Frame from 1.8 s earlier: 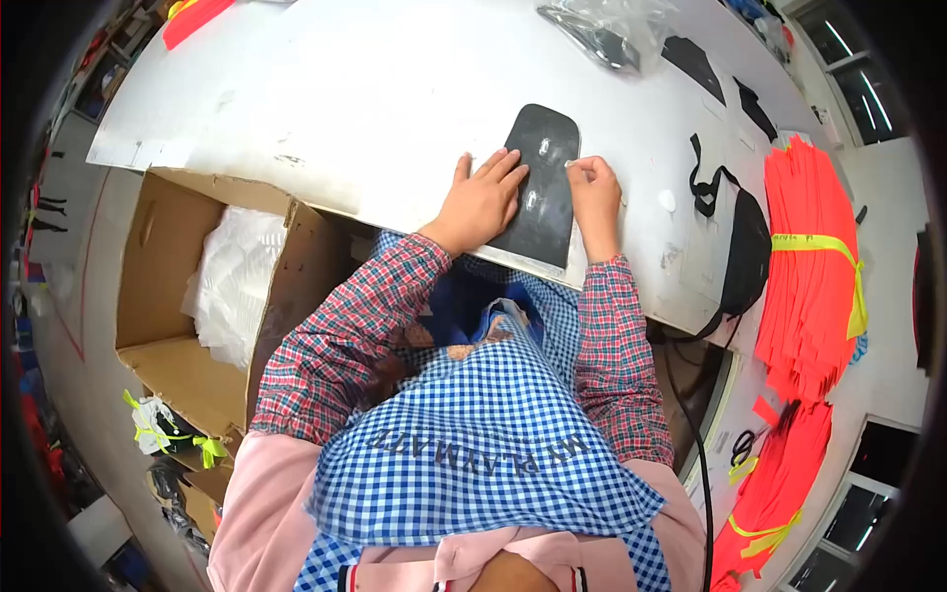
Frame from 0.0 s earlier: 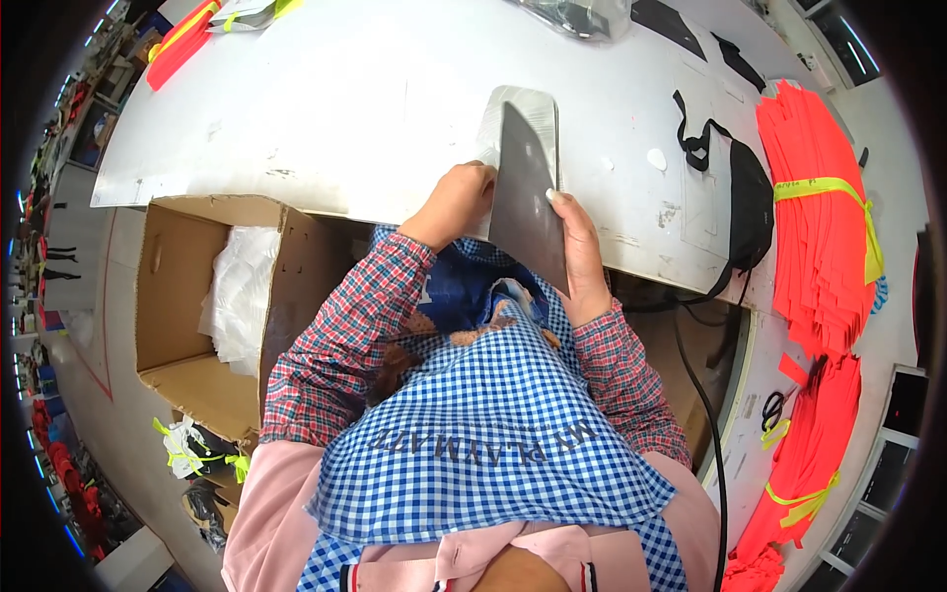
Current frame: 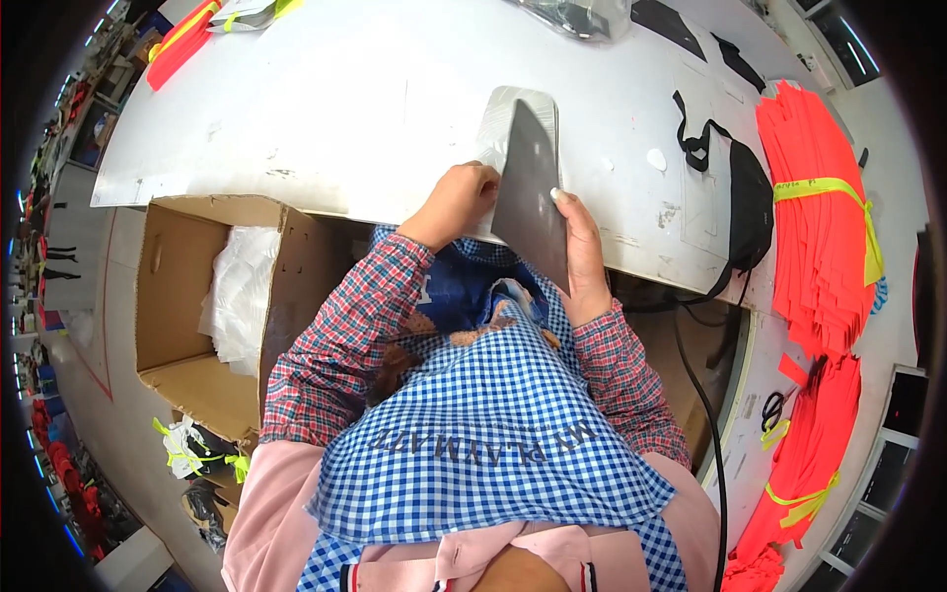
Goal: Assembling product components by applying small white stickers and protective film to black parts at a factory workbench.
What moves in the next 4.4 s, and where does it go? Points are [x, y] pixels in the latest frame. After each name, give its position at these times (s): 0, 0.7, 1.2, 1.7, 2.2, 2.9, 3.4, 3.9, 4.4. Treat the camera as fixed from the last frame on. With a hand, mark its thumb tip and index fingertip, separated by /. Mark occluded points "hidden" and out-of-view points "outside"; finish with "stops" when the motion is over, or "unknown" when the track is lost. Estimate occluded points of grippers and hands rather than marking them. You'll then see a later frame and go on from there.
black template with two slots: [528, 195] [544, 186] [538, 187] [538, 186] [530, 183] [517, 163] stops
small white chalk piece: [555, 194] [564, 195] [559, 196] [559, 193] [565, 177] [557, 158] stops
translucent patterned sheet: [499, 148] [455, 114] [148, 238] [256, 275] [243, 291] stops
left hand: [498, 190]/[496, 185] [358, 99]/[372, 109] [155, 283]/[153, 282] [276, 322]/[271, 318] [394, 210]/[391, 179] [487, 231]/[488, 196] [484, 231]/[486, 200] [686, 511]/[683, 503] [664, 541]/[646, 532]
right hand: [560, 196]/[547, 194] [570, 197]/[553, 190] [565, 196]/[547, 191] [562, 190]/[542, 184] [570, 178]/[562, 177] [558, 158]/[563, 160] [556, 165]/[559, 165] stops

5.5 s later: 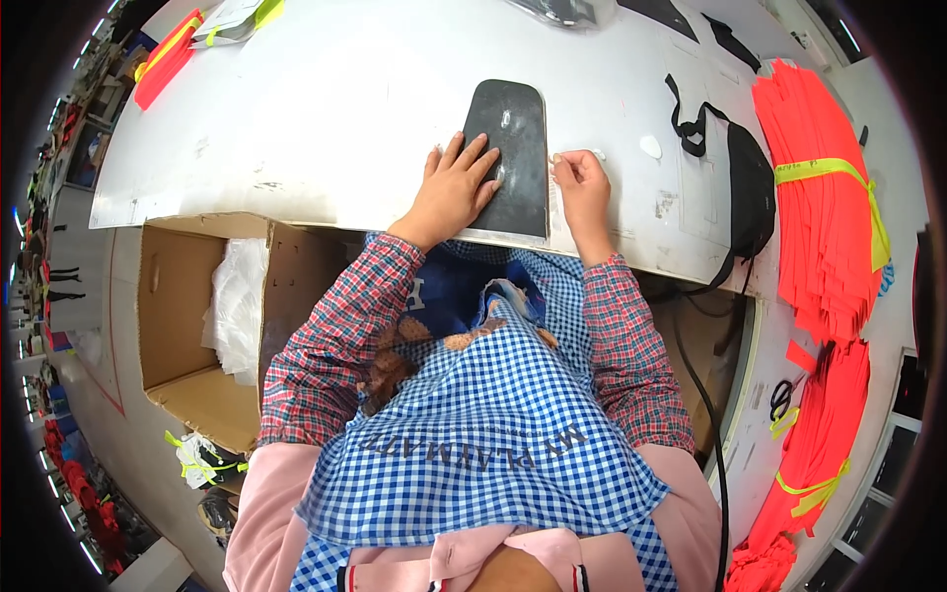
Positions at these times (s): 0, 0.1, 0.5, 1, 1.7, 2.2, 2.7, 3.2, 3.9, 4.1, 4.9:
black template with two slots: [506, 157] [506, 157] [506, 157] [506, 157] [506, 157] [506, 157] [506, 157] [506, 157] [577, 146] [573, 165] [541, 177]
small white chalk piece: [552, 160] [553, 159] [526, 156] [507, 166] [506, 172] [515, 116] [509, 122] [531, 135] [600, 151] [591, 173] [560, 185]
right hand: [554, 158]/[556, 163] [561, 155]/[560, 159] [528, 155]/[526, 155] [510, 167]/[517, 168] [508, 170]/[516, 172] [514, 109]/[523, 112] [511, 114]/[521, 116] [532, 137]/[539, 138] [601, 154]/[596, 152] [597, 175]/[590, 175] [569, 188]/[550, 180]

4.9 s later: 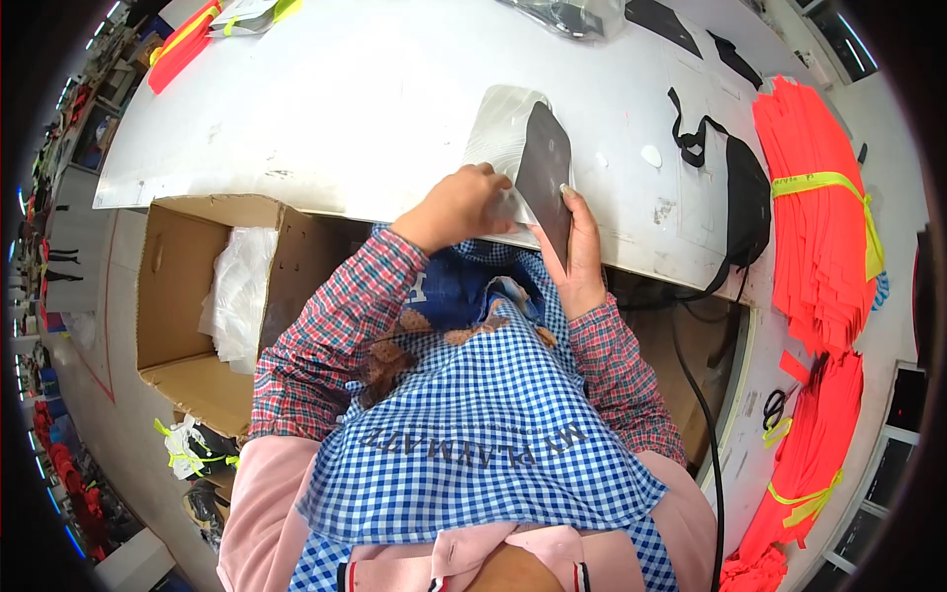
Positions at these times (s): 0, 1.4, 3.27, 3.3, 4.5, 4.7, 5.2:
black template with two slots: [546, 178] [540, 176] [510, 160] stops
small white chalk piece: [564, 188] [559, 187] [549, 173] [549, 173] [547, 169] [548, 169] [520, 167]
translucent patterned sheet: [500, 151] [254, 283] [242, 289] stops
left hand: [508, 211]/[507, 189] [280, 322]/[277, 319] [468, 226]/[478, 192] [468, 226]/[478, 192] unknown
right hand: [572, 191]/[554, 183] [562, 188]/[547, 179] [549, 176]/[554, 178] [549, 176]/[554, 178] [548, 174]/[552, 175] [549, 173]/[553, 175] [526, 166]/[529, 171]

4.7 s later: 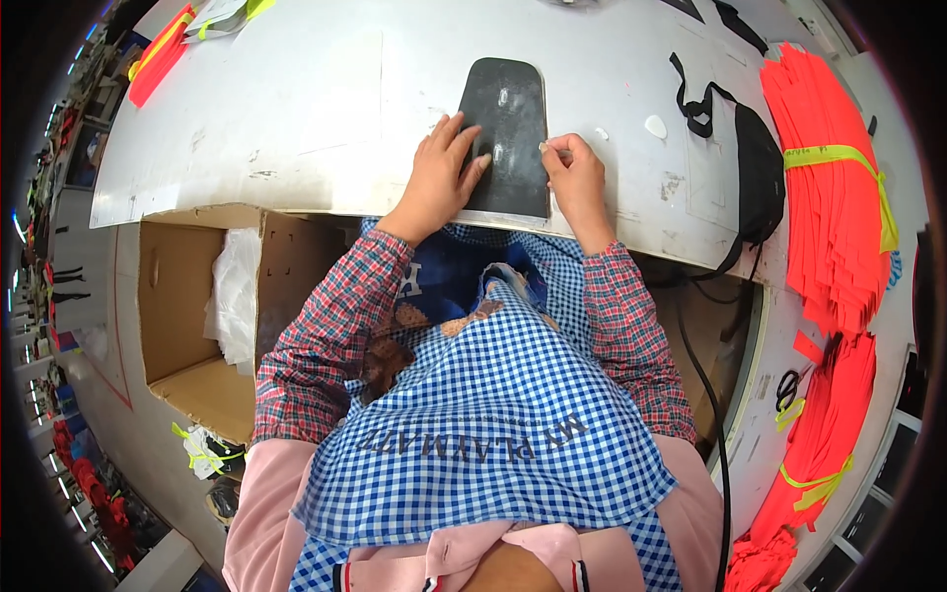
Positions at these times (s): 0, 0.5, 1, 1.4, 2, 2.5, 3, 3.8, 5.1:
black template with two slots: [500, 138] [500, 138] [500, 138] [500, 138] [500, 138] [500, 138] [500, 138] [531, 122] [545, 163]
small white chalk piece: [543, 147] [512, 147] [501, 158] [504, 154] [514, 98] [507, 98] [516, 99] [545, 118] [567, 167]
left hand: [482, 163]/[478, 130] [480, 140]/[487, 113] stops
right hand: [544, 151]/[549, 153] [518, 145]/[522, 150] [504, 155]/[511, 156] [504, 159]/[513, 164] [515, 94]/[521, 97] [509, 90]/[520, 94] [513, 104]/[523, 107] [549, 120]/[550, 121] [576, 172]/[556, 162]

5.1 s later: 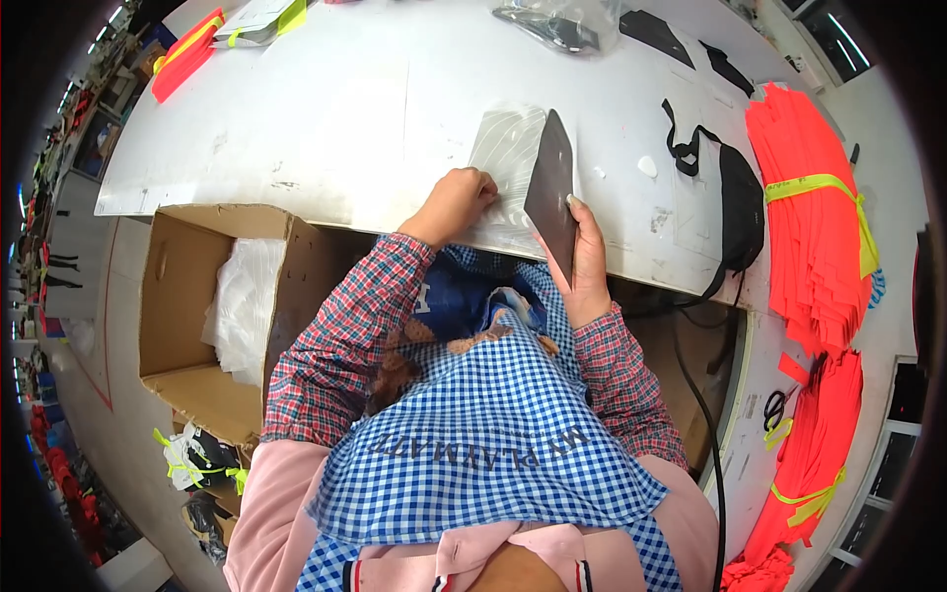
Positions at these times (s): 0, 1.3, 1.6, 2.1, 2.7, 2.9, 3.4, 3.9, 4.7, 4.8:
black template with two slots: [552, 192] [544, 192] [548, 190] [538, 192] [534, 197] [533, 198] [527, 200] stops
small white chalk piece: [570, 198] [560, 200] [564, 201] [557, 202] [553, 203] stops
translucent patterned sheet: [506, 172] [288, 115] [161, 250] [251, 293] [248, 304] stops
left hand: [491, 197]/[492, 194] [216, 144]/[229, 148] [141, 285]/[141, 283] [283, 319]/[284, 321] [609, 410]/[601, 410] [614, 412]/[610, 410] [609, 408]/[606, 413] [614, 402]/[614, 409] [452, 230]/[464, 227] [443, 217]/[455, 215]
right hand: [578, 203]/[560, 194] [565, 202]/[548, 198] [570, 203]/[554, 200] [561, 200]/[545, 198] [558, 202]/[549, 204] stops

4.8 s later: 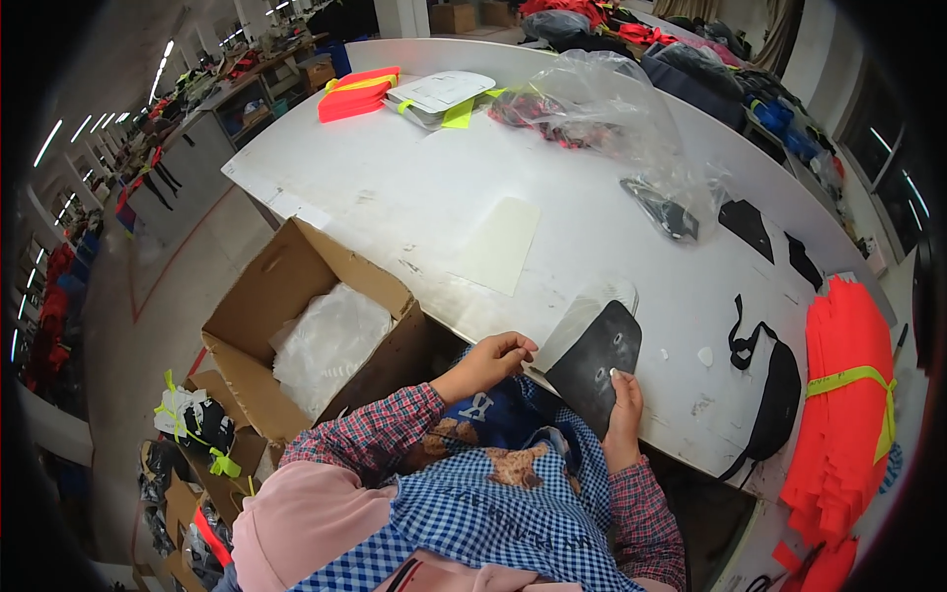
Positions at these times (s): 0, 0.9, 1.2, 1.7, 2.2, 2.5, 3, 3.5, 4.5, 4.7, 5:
black template with two slots: [595, 363] [599, 332] stops
small white chalk piece: [613, 373] [625, 338] [624, 345] [621, 346] [620, 347] [620, 347] [627, 345] [616, 347] [593, 341] stops
left hand: [528, 356]/[538, 357] [555, 336]/[556, 330] [549, 342]/[549, 336] [545, 345]/[544, 329] [562, 389]/[576, 355] stops
right hand: [617, 373]/[611, 375] [625, 339]/[624, 341] [624, 347]/[627, 347] [620, 350]/[623, 352] [620, 350]/[623, 353] [619, 350]/[622, 351] [625, 349]/[626, 352] [618, 350]/[615, 347] [596, 341]/[596, 343] stops

